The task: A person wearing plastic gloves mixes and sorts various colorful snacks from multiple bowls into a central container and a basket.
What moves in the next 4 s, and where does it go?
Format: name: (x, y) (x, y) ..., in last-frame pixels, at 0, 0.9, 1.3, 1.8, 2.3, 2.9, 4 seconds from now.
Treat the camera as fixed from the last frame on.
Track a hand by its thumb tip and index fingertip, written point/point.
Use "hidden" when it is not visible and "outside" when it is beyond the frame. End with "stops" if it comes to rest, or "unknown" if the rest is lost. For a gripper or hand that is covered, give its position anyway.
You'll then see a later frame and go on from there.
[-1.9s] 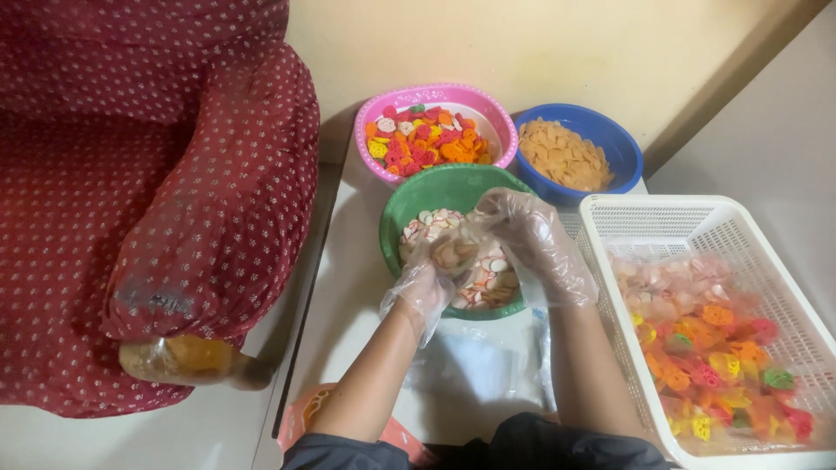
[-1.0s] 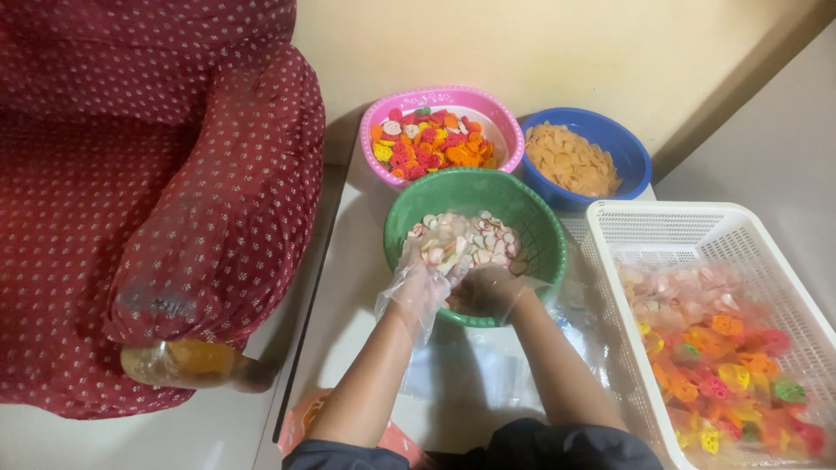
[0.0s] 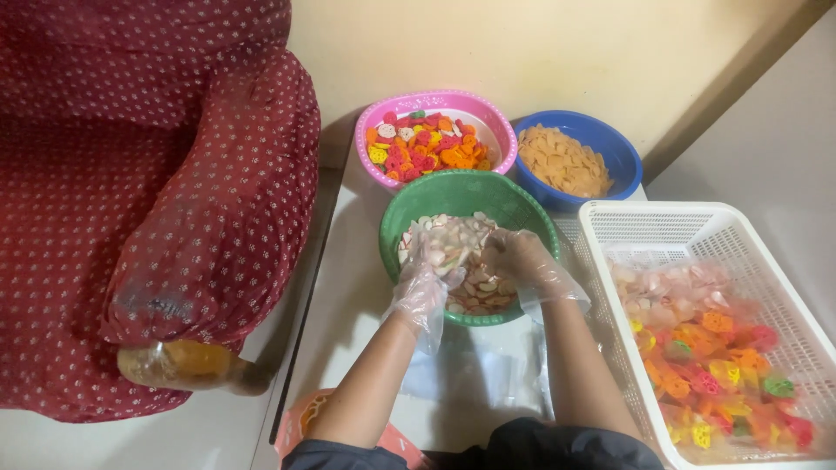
clear plastic bag of white red-rimmed crackers: (448, 245) (454, 248) (464, 260) (466, 257) (441, 247) (445, 247) (435, 241)
left hand: (463, 236)/(434, 233) (453, 265)/(426, 242) (451, 241)/(460, 250) (453, 244)/(455, 251) (418, 231)/(417, 234) (418, 231)/(428, 235) (408, 230)/(420, 227)
right hand: (492, 259)/(487, 250) (485, 226)/(486, 211) (490, 235)/(490, 223) (526, 196)/(515, 203) (443, 308)/(447, 303) (466, 301)/(474, 296) (465, 304)/(463, 293)

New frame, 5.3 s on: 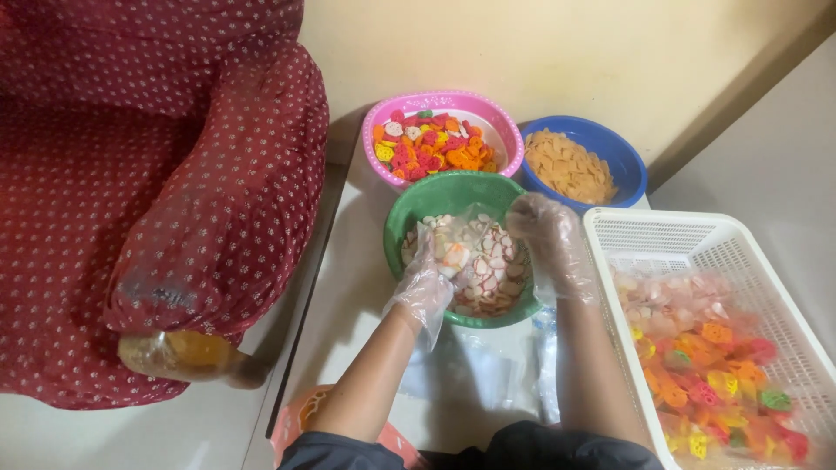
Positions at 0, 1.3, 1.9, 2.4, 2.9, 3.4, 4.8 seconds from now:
clear plastic bag of white red-rimmed crackers: (453, 248) (461, 241) (439, 232) (438, 234) (445, 237) (464, 245) (439, 236)
left hand: (434, 228)/(436, 231) (455, 241)/(458, 229) (427, 220)/(436, 220) (424, 225)/(428, 226) (429, 222)/(438, 228) (446, 231)/(447, 246) (413, 223)/(428, 224)
right hand: (510, 225)/(503, 221) (499, 205)/(499, 188) (458, 298)/(456, 291) (443, 311)/(450, 310) (492, 267)/(489, 264) (526, 224)/(519, 206) (460, 316)/(469, 294)

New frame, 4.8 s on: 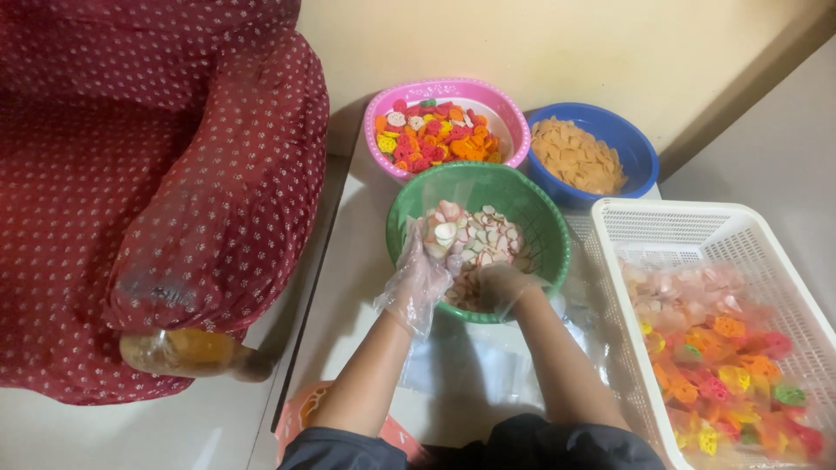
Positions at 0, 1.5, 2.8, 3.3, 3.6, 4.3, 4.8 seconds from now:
clear plastic bag of white red-rimmed crackers: (444, 230) (464, 239) (469, 236) (463, 234) (459, 234) (452, 234) (457, 240)
left hand: (417, 216)/(433, 218) (471, 242)/(467, 240) (445, 224)/(465, 231) (435, 225)/(469, 229) (436, 225)/(462, 234) (431, 227)/(453, 224) (452, 226)/(467, 231)
right hand: (465, 311)/(474, 289) (521, 199)/(526, 188) (477, 188)/(475, 177) (496, 227)/(482, 207) (480, 224)/(465, 218) (463, 311)/(473, 300) (477, 301)/(484, 292)

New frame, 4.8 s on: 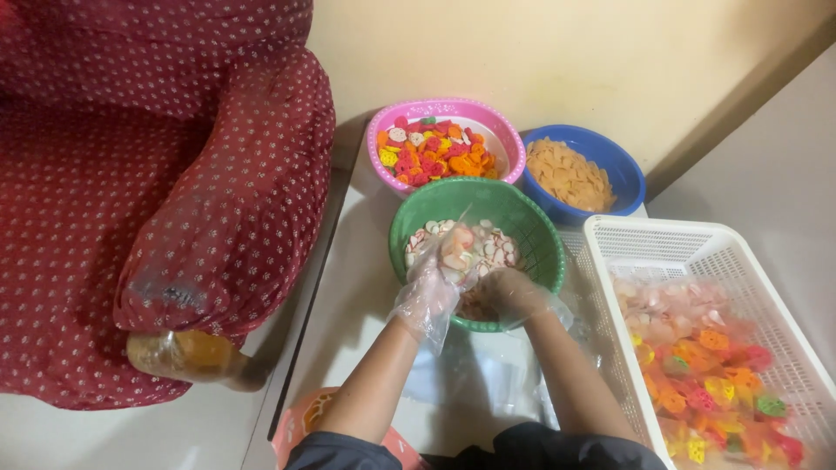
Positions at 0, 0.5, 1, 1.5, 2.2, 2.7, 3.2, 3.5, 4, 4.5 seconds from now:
clear plastic bag of white red-rimmed crackers: (457, 248) (463, 251) (464, 246) (447, 241) (459, 248) (463, 249) (476, 252) (487, 269) (533, 287) (616, 280)
left hand: (453, 235)/(467, 240) (474, 225)/(470, 235) (447, 228)/(457, 236) (442, 225)/(451, 228) (446, 218)/(451, 232) (413, 219)/(451, 222) (421, 224)/(452, 224) (442, 237)/(444, 234) (550, 248)/(544, 231) (625, 239)/(630, 227)
right hand: (474, 309)/(481, 300) (527, 212)/(531, 221) (527, 208)/(525, 213) (478, 300)/(479, 295) (516, 213)/(517, 208) (502, 243)/(487, 229) (498, 239)/(496, 240) (500, 260)/(495, 256) (546, 281)/(534, 274) (641, 271)/(633, 265)

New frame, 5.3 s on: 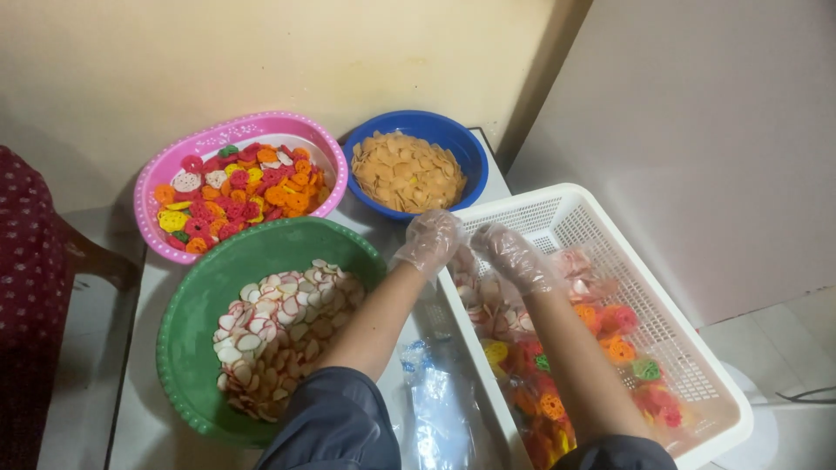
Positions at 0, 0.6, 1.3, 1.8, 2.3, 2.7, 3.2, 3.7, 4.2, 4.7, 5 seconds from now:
empty clear plastic bag: hidden hidden hidden hidden hidden hidden (320, 421) (307, 436) (300, 441) (282, 364) (275, 319)
left hand: (454, 225)/(450, 228) (431, 225)/(432, 222) (256, 340)/(274, 329) (205, 423)/(209, 411) (197, 444)/(192, 427) (180, 453)/(173, 435) (185, 454)/(176, 443) (184, 459)/(173, 449) (209, 466)/(191, 444) (237, 428)/(261, 408) (227, 381)/(230, 391)
right hand: (495, 226)/(493, 222) (473, 248)/(464, 241) (382, 340)/(373, 320) (334, 402)/(319, 376) (302, 463)/outside (336, 412)/(338, 407) (343, 448)/(345, 443) (336, 455)/(331, 443) (326, 464)/(328, 453) (306, 391)/(299, 388) (309, 317)/(306, 318)

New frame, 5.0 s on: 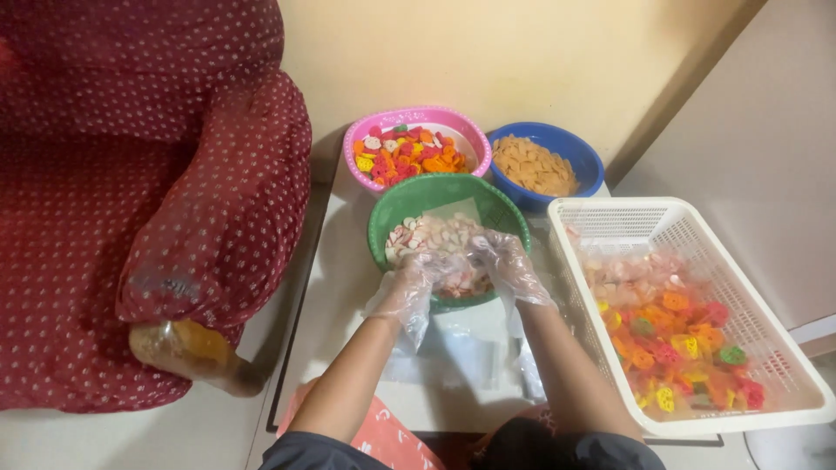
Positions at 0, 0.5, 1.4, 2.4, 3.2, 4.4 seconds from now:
empty clear plastic bag: (455, 235) (452, 248) (465, 250) (467, 253) (423, 245) (438, 251)
left hand: (433, 256)/(438, 260) (444, 246)/(426, 237) (464, 246)/(438, 227) (459, 249)/(460, 245) (420, 236)/(425, 227) (425, 244)/(428, 237)
right hand: (472, 243)/(468, 245) (467, 243)/(470, 228) (479, 253)/(481, 250) (476, 246)/(473, 243) (474, 253)/(467, 237) (463, 258)/(458, 252)

